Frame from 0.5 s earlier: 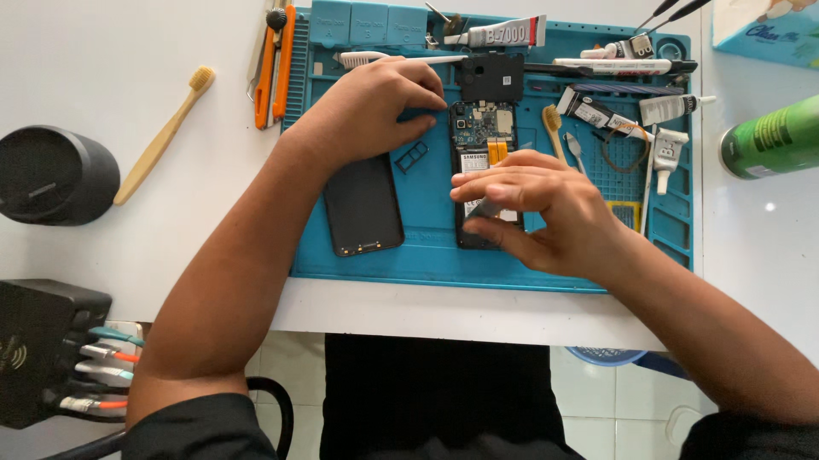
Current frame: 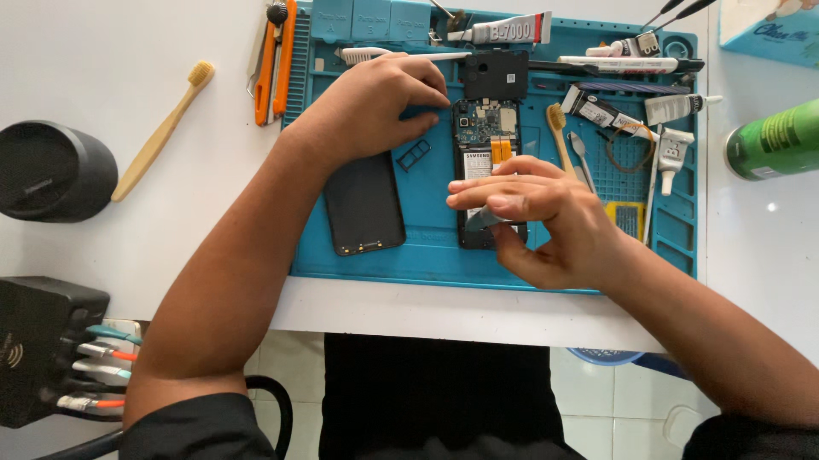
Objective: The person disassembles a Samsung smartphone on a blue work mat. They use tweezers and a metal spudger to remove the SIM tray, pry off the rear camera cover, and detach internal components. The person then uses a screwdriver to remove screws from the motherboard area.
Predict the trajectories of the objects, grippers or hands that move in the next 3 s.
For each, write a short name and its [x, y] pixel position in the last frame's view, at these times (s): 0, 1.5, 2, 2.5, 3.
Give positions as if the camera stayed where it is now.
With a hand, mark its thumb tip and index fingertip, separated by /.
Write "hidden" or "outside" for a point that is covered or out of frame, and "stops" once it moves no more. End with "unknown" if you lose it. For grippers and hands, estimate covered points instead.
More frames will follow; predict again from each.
right hand: [488, 229]/[493, 207] [475, 237]/[482, 201] [472, 237]/[494, 197] [477, 239]/[498, 201] [489, 242]/[508, 205]

